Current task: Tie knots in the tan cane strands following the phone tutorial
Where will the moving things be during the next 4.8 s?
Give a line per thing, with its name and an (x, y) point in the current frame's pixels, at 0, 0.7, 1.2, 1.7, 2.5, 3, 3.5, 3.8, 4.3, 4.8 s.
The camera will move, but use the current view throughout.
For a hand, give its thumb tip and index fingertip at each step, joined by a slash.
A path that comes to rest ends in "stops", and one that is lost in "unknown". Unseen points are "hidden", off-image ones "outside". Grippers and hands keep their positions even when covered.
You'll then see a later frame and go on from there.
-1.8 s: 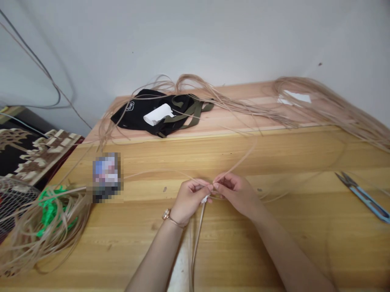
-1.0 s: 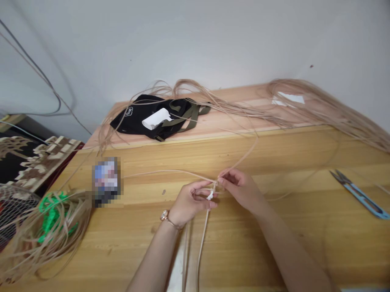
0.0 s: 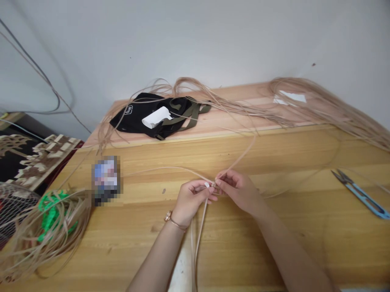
right hand: (217, 181)/(216, 182) (218, 179)/(217, 187) (217, 181)/(215, 185) (215, 179)/(215, 185) (215, 180)/(215, 184) (214, 182)/(213, 184) (214, 179)/(215, 182) (215, 179)/(217, 181) (216, 175)/(218, 178) (214, 187)/(211, 190)

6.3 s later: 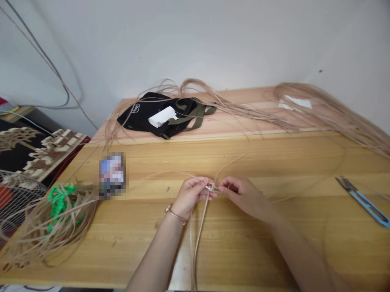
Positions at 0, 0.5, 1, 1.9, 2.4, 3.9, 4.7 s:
left hand: (212, 180)/(213, 183) (215, 182)/(217, 185) (219, 185)/(218, 186) (220, 186)/(218, 184) (215, 179)/(215, 183) (224, 194)/(218, 188) (221, 188)/(221, 188)
right hand: (222, 187)/(222, 193) (217, 181)/(219, 181) (218, 181)/(221, 183) (220, 182)/(221, 180) (220, 182)/(222, 178) stops

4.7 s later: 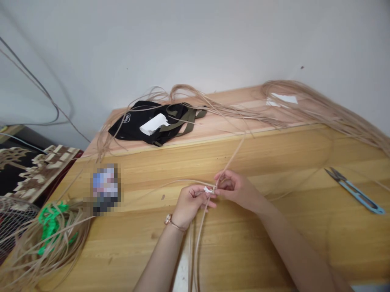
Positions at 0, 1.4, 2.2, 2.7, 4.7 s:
knotted tan cane strands with white tag: (213, 190) (217, 190) (223, 185) (222, 186) (232, 199)
left hand: (214, 192)/(214, 191) (199, 189)/(210, 191) (101, 225)/(111, 231) unknown
right hand: (215, 190)/(216, 182) (217, 197)/(218, 184) (221, 191)/(222, 178) (220, 179)/(219, 178) (238, 204)/(229, 195)

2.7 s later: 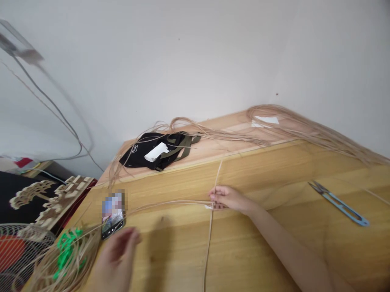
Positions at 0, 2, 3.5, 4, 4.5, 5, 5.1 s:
knotted tan cane strands with white tag: (211, 205) (221, 217) (208, 211) (206, 210) (207, 209) (210, 210) (210, 211)
right hand: (209, 198)/(210, 198) (227, 222)/(220, 214) (222, 184)/(222, 187) (219, 191)/(218, 192) (220, 193)/(215, 192) (150, 217)/(145, 216) (132, 228)/(126, 222)

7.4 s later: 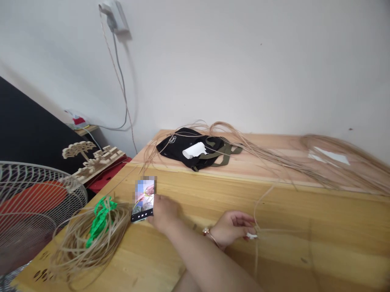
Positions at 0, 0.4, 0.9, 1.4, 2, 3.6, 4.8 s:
knotted tan cane strands with white tag: (255, 233) (256, 233) (256, 232) (256, 232) (256, 233) (259, 225) (253, 237)
left hand: (259, 233)/(257, 224) (259, 233)/(258, 224) (260, 233)/(258, 224) (259, 233)/(258, 225) (259, 233)/(257, 224) (261, 236)/(260, 228) (249, 233)/(253, 235)

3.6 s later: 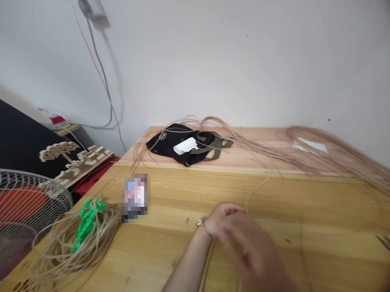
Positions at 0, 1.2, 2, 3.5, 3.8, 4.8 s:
knotted tan cane strands with white tag: (247, 213) (242, 225) (242, 224) stops
left hand: (249, 223)/(248, 216) (238, 221)/(242, 223) (239, 221)/(242, 222) (239, 224)/(238, 225) (238, 224)/(237, 225) (235, 218)/(241, 221)

